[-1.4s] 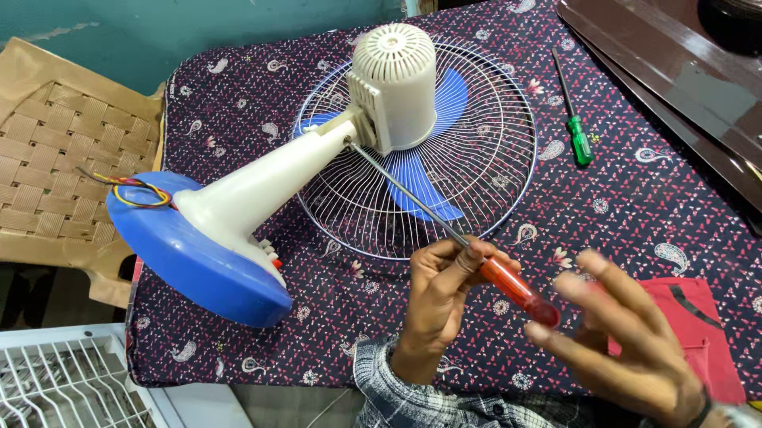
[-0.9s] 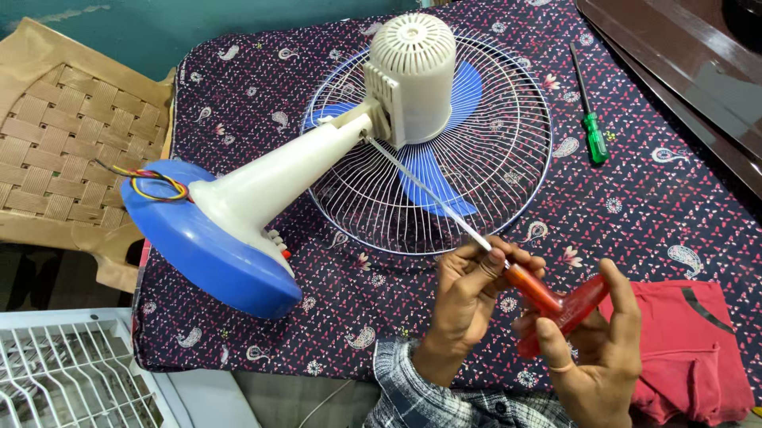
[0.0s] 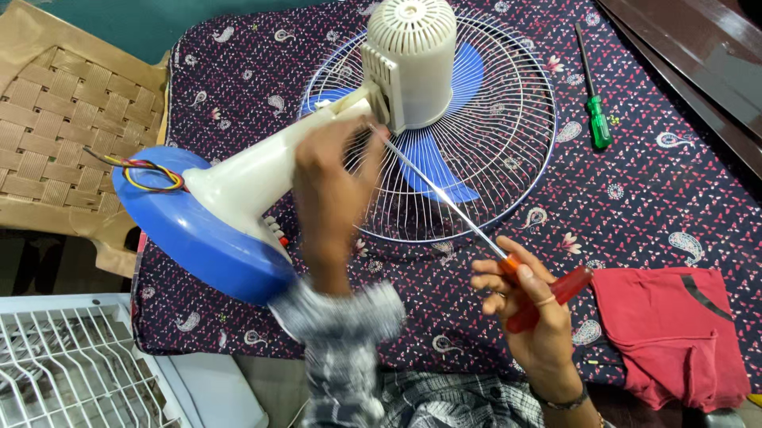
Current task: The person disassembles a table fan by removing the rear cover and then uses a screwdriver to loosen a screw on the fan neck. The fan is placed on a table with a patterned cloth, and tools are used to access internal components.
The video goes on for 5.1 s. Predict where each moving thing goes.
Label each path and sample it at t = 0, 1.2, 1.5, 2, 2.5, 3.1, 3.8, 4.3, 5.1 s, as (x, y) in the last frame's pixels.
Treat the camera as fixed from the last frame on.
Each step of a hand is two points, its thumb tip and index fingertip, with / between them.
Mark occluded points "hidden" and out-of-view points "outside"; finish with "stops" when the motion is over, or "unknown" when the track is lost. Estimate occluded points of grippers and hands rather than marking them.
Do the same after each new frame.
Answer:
red T-handle screwdriver: (476, 232) (459, 226) (458, 226) (461, 226) (458, 225) (448, 230) (451, 215) (443, 228) (449, 234)
white and blue table fan: (345, 128) (335, 135) (335, 136) (334, 135) (333, 135) (331, 138) stops
left hand: (380, 134)/(366, 127) (341, 99)/(343, 87) (340, 99)/(342, 86) (340, 100)/(344, 88) (340, 97)/(343, 83) (339, 101)/(343, 93) (345, 101)/(339, 89) (348, 104)/(341, 92) (416, 235)/(429, 261)
right hand: (527, 271)/(502, 246) (516, 267)/(492, 249) (515, 267)/(492, 250) (521, 276)/(496, 253) (520, 274)/(495, 252) (488, 308)/(483, 257) (499, 300)/(473, 239) (472, 294)/(472, 249) (481, 375)/(485, 263)

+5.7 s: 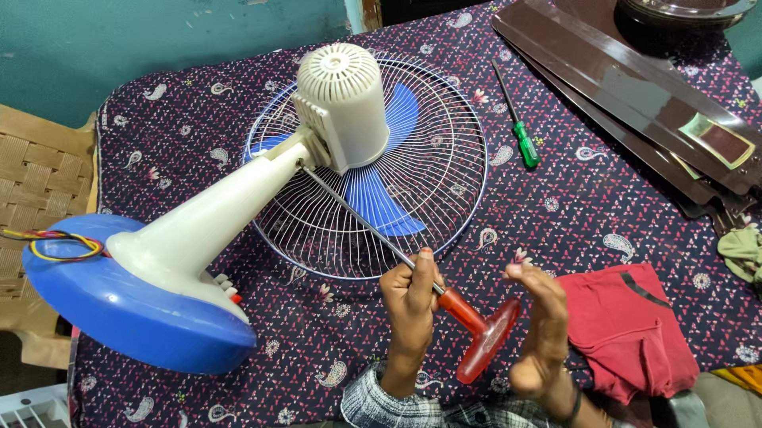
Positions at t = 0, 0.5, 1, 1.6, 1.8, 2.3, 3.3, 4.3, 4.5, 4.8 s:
red T-handle screwdriver: (405, 258) (410, 262) (423, 250) (408, 253) (408, 248) (411, 237) (422, 246) (416, 239) (418, 238) (420, 247)
left hand: (423, 256)/(439, 286) (436, 260)/(442, 282) (256, 108)/(249, 124) (287, 133)/(283, 132) (284, 133)/(281, 132) (422, 247)/(439, 254) (435, 255)/(447, 257) (453, 251)/(456, 252) (453, 259)/(453, 257) (457, 266)/(457, 259)
right hand: (521, 386)/(532, 270) (475, 328)/(458, 298) (480, 322)/(468, 260) (467, 343)/(439, 273) (482, 319)/(442, 269) (469, 326)/(436, 271) (495, 313)/(484, 288) (505, 309)/(499, 271) (528, 306)/(529, 269) (507, 311)/(502, 290)

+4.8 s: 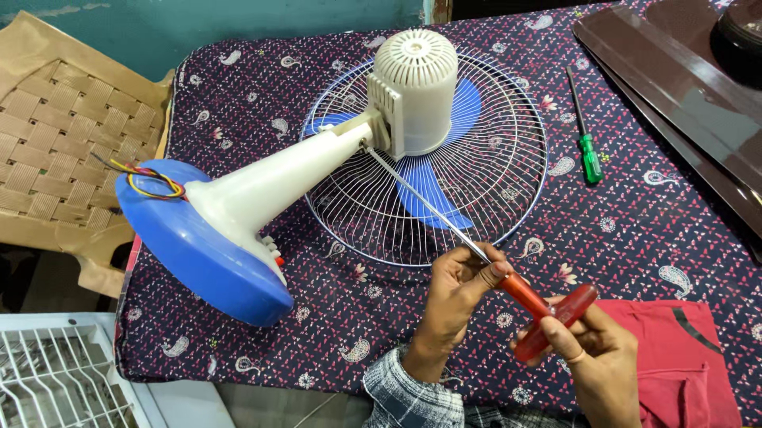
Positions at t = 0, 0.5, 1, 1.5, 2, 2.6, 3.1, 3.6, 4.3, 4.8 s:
left hand: (505, 267)/(506, 260) (511, 266)/(514, 254) (508, 271)/(509, 258) (519, 269)/(514, 253) (514, 277)/(508, 258) (512, 274)/(504, 251) (509, 280)/(506, 253) (510, 272)/(504, 255) (497, 291)/(496, 251) (516, 290)/(519, 268)
right hand: (547, 322)/(544, 301) (554, 324)/(536, 302) (543, 317)/(544, 301) (569, 333)/(573, 318) (535, 335)/(534, 309) (562, 326)/(556, 293) (541, 325)/(548, 314) (545, 333)/(552, 301) (523, 329)/(537, 298) (536, 325)/(535, 303)

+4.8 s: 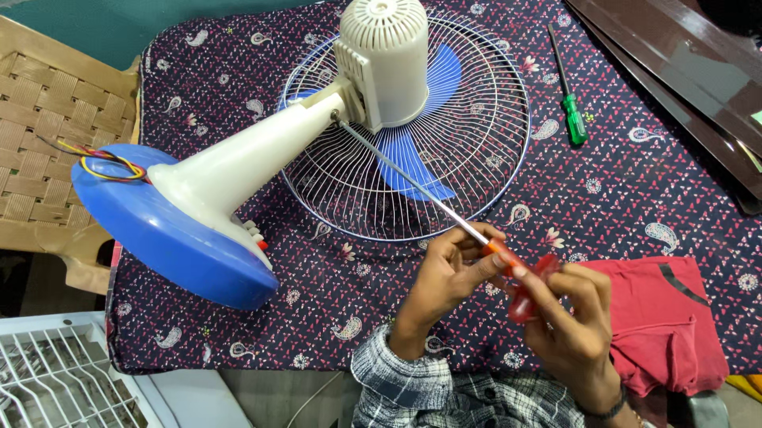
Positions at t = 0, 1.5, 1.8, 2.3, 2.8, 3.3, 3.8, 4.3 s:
left hand: (500, 262)/(502, 240) (494, 266)/(489, 229) (491, 265)/(483, 234) (501, 250)/(498, 224) (495, 248)/(492, 221) (492, 262)/(499, 239) (500, 247)/(494, 217) (501, 274)/(493, 250)
right hand: (522, 295)/(519, 274) (559, 318)/(543, 272) (543, 298)/(525, 267) (532, 279)/(554, 241) (542, 297)/(535, 269) (518, 290)/(536, 260) (554, 300)/(551, 267) (537, 308)/(560, 275)

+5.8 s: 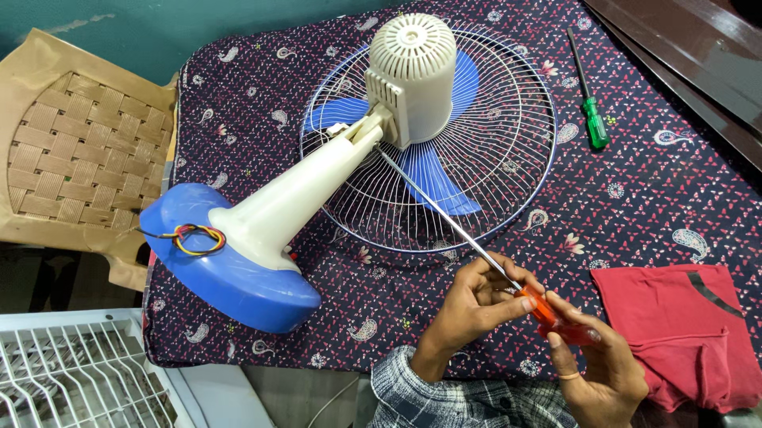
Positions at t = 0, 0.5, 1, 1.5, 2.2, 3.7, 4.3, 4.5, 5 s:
red T-handle screwdriver: (475, 245) (462, 233) (477, 227) (472, 227) (473, 228) (477, 233) (470, 232) (473, 236) (464, 243)
left hand: (527, 300)/(518, 276) (513, 279)/(505, 255) (519, 266)/(520, 249) (518, 258)/(522, 254) (539, 279)/(535, 245) (543, 287)/(541, 250) (537, 281)/(535, 252) (535, 287)/(535, 258) (519, 304)/(522, 276)
right hand: (554, 338)/(574, 312) (541, 318)/(553, 282) (559, 307)/(553, 286) (551, 318)/(553, 300) (558, 311)/(580, 286) (594, 323)/(613, 294) (552, 316)/(545, 295) (540, 342)/(579, 295) (520, 349)/(526, 297)

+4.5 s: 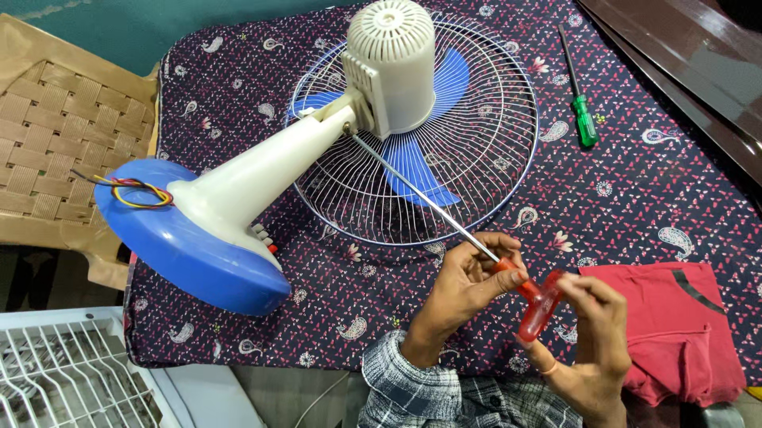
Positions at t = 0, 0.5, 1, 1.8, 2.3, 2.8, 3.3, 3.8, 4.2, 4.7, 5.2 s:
red T-handle screwdriver: (456, 226) (449, 234) (447, 237) (441, 236) (445, 227) (450, 232) (447, 227) (444, 234) (445, 229) (452, 231) (443, 229)
left hand: (516, 275)/(517, 247) (501, 292)/(505, 265) (494, 297)/(501, 260) (479, 271)/(490, 259) (483, 281)/(478, 260) (464, 251)/(477, 224) (497, 268)/(494, 240) (474, 285)/(481, 249) (476, 282)/(482, 247) (384, 206)/(393, 208) (346, 85)/(331, 89)
right hand: (520, 329)/(558, 283) (503, 338)/(510, 288) (507, 325)/(500, 297) (523, 319)/(524, 280) (541, 299)/(513, 302) (514, 309)/(528, 279) (500, 315)/(498, 286) (535, 318)/(545, 272) (546, 295)/(512, 278) (538, 298)/(504, 279) (524, 297)/(494, 276)

